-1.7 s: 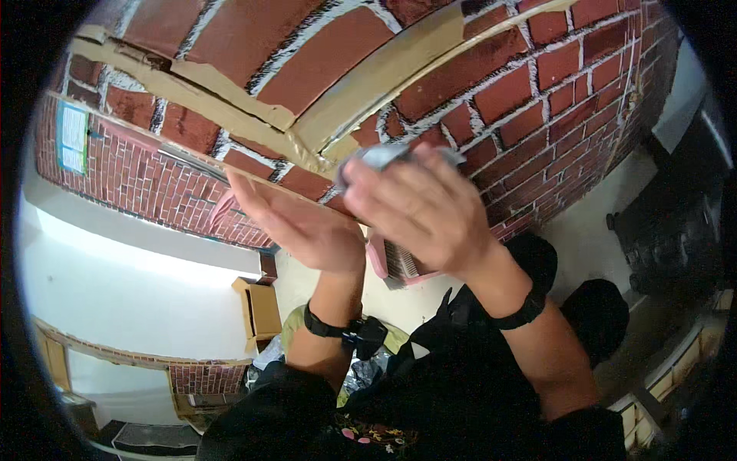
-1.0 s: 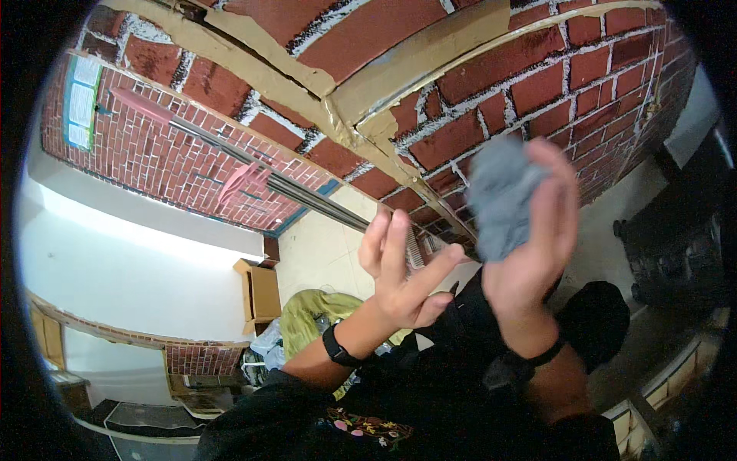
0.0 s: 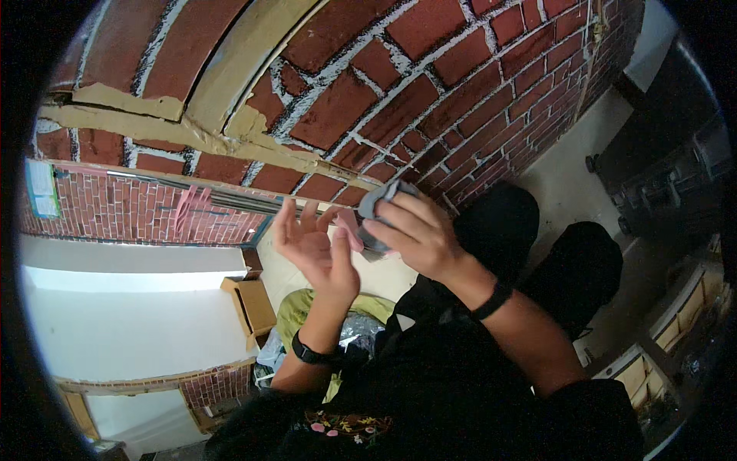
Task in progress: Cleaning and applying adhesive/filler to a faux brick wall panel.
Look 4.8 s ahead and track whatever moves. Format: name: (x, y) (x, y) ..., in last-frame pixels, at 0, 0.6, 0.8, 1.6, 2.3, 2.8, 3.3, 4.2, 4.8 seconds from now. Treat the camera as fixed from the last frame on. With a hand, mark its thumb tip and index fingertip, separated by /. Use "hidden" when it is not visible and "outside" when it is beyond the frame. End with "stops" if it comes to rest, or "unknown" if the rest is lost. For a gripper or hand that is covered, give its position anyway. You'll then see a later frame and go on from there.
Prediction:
gray cleaning cloth: (378, 210) (372, 219) (480, 141) (379, 253) (405, 250) (403, 248) (399, 250) (429, 224) (394, 222)
left hand: (337, 226)/(283, 204) (309, 214)/(292, 195) (284, 220)/(270, 201) (361, 232)/(387, 227) (380, 248)/(396, 237) (382, 248)/(390, 225) (380, 251)/(382, 221) (389, 258)/(394, 233) (378, 245)/(391, 240)
right hand: (383, 235)/(372, 216) (378, 251)/(361, 240) (471, 169)/(484, 134) (382, 239)/(375, 225) (401, 245)/(403, 233) (426, 225)/(413, 220) (419, 248)/(408, 223) (428, 215)/(436, 197) (398, 240)/(384, 225)

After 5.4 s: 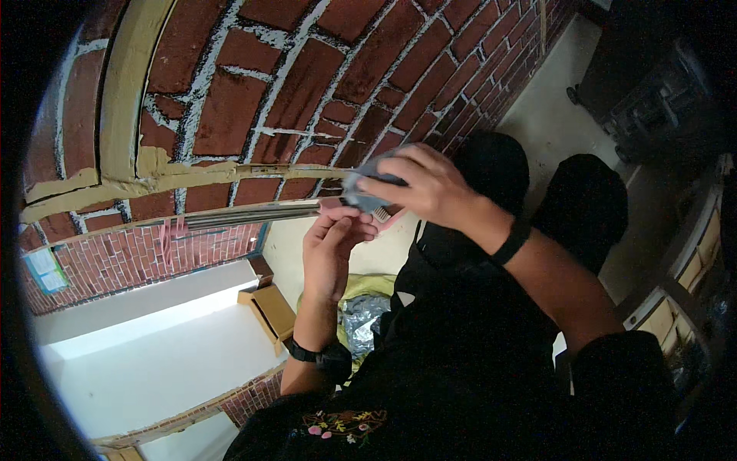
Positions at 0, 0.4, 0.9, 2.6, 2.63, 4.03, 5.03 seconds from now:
gray cleaning cloth: (371, 184) (372, 136) (385, 148) (377, 149) (377, 150) (391, 142) (507, 104)
left hand: (345, 220)/(357, 211) (337, 213)/(328, 199) (369, 183)/(377, 181) (389, 179)/(415, 183) (388, 176)/(415, 181) (365, 226)/(370, 226) (428, 180)/(435, 190)
right hand: (397, 187)/(368, 179) (403, 148)/(377, 124) (405, 156)/(377, 136) (401, 159)/(373, 137) (400, 160)/(372, 138) (412, 147)/(379, 133) (505, 126)/(492, 96)

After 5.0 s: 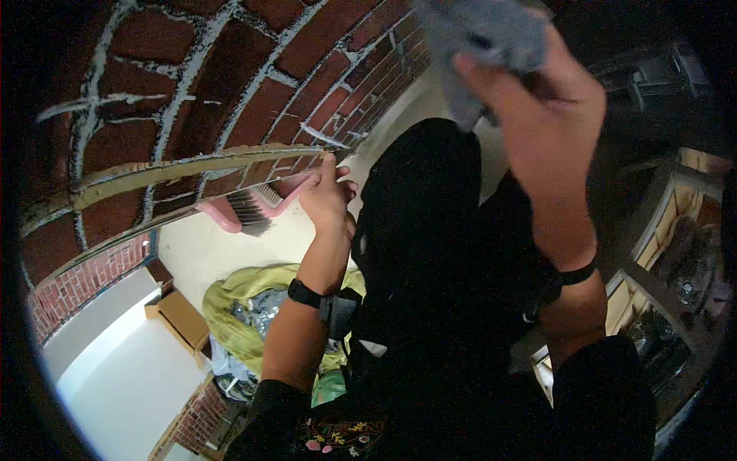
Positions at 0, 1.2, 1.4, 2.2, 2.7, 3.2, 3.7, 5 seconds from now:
gray cleaning cloth: (484, 48) (570, 56) (569, 53) (567, 54) (564, 58) (538, 52) (527, 75) (393, 50)
left hand: (329, 154)/(338, 166) (349, 176)/(359, 178) (370, 138)/(389, 149) (274, 176)/(262, 164) (372, 186)/(373, 156) (414, 161)/(412, 124) (440, 158)/(446, 130) (262, 359)/(274, 252)
right hand: (472, 80)/(461, 32) (588, 59)/(586, 31) (586, 46)/(578, 24) (576, 54)/(574, 32) (584, 48)/(577, 29) (538, 46)/(537, 26) (529, 64)/(530, 47) (381, 68)/(411, 47)

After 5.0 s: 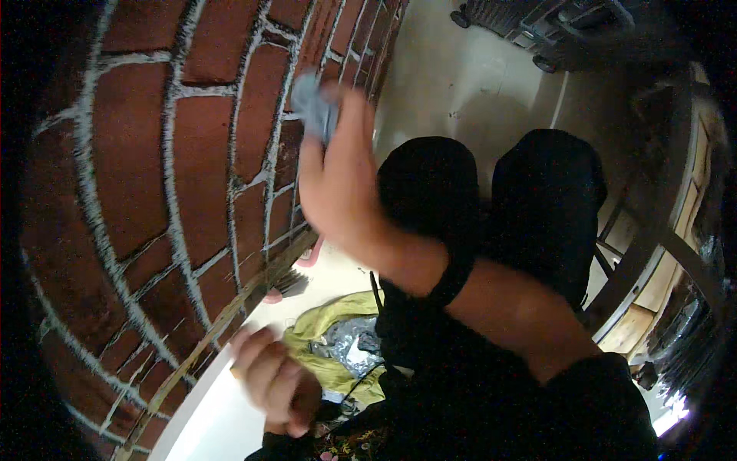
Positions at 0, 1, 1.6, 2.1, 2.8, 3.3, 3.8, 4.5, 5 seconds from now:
gray cleaning cloth: (313, 107) (344, 85) (245, 96) outside outside hidden hidden hidden hidden
left hand: (306, 436)/(290, 360) (215, 437)/(162, 366) (204, 421)/(169, 355) (219, 402)/(197, 351) (179, 430)/(140, 378) (182, 421)/(153, 370) (185, 425)/(159, 372) (188, 414)/(168, 368) (195, 408)/(175, 366)
right hand: (314, 132)/(329, 93) (337, 88)/(354, 78) (246, 141)/(261, 102) outside unknown

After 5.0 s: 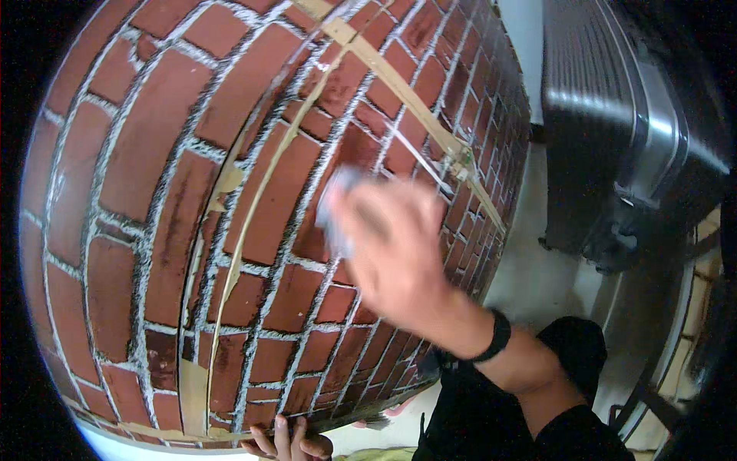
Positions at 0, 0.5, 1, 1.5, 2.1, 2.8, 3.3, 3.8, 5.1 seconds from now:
gray cleaning cloth: (340, 211) (378, 143) (402, 131) (415, 124) (401, 169) (414, 142) (479, 180) (431, 152) (403, 156)
left hand: (302, 441)/(297, 418) (309, 442)/(306, 418) (303, 440)/(293, 421) (303, 446)/(302, 420) (300, 449)/(290, 421) (401, 407)/(391, 369) (349, 306)/(365, 257) (341, 289)/(364, 243) (391, 292)/(379, 238)
right hand: (353, 239)/(337, 196) (388, 176)/(370, 130) (416, 155)/(397, 115) (425, 143)/(406, 103) (419, 172)/(399, 138) (416, 154)/(417, 133) (473, 186)/(483, 164) (423, 156)/(436, 135) (423, 174)/(414, 145)

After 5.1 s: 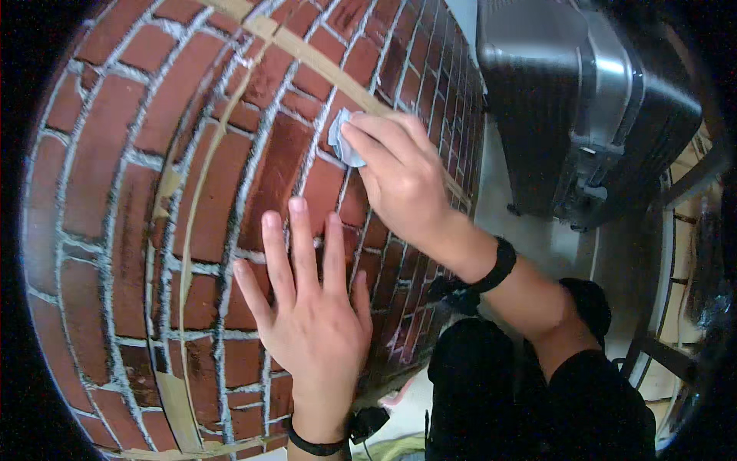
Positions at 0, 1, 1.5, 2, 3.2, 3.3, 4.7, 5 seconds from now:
gray cleaning cloth: (347, 138) (341, 148) (394, 158) (411, 159) (411, 225) (413, 224) (377, 97) (364, 121)
left hand: (355, 276)/(333, 222) (365, 278)/(335, 217) (397, 270)/(368, 213) (393, 264)/(366, 214) (371, 254)/(360, 256) (370, 254)/(359, 256) (392, 258)/(369, 211) (387, 255)/(362, 208)
right hand: (370, 154)/(355, 126) (361, 160)/(351, 136) (396, 135)/(386, 123) (417, 123)/(391, 118) (404, 229)/(406, 199) (405, 226)/(408, 197) (386, 105)/(374, 79) (379, 126)/(360, 102)

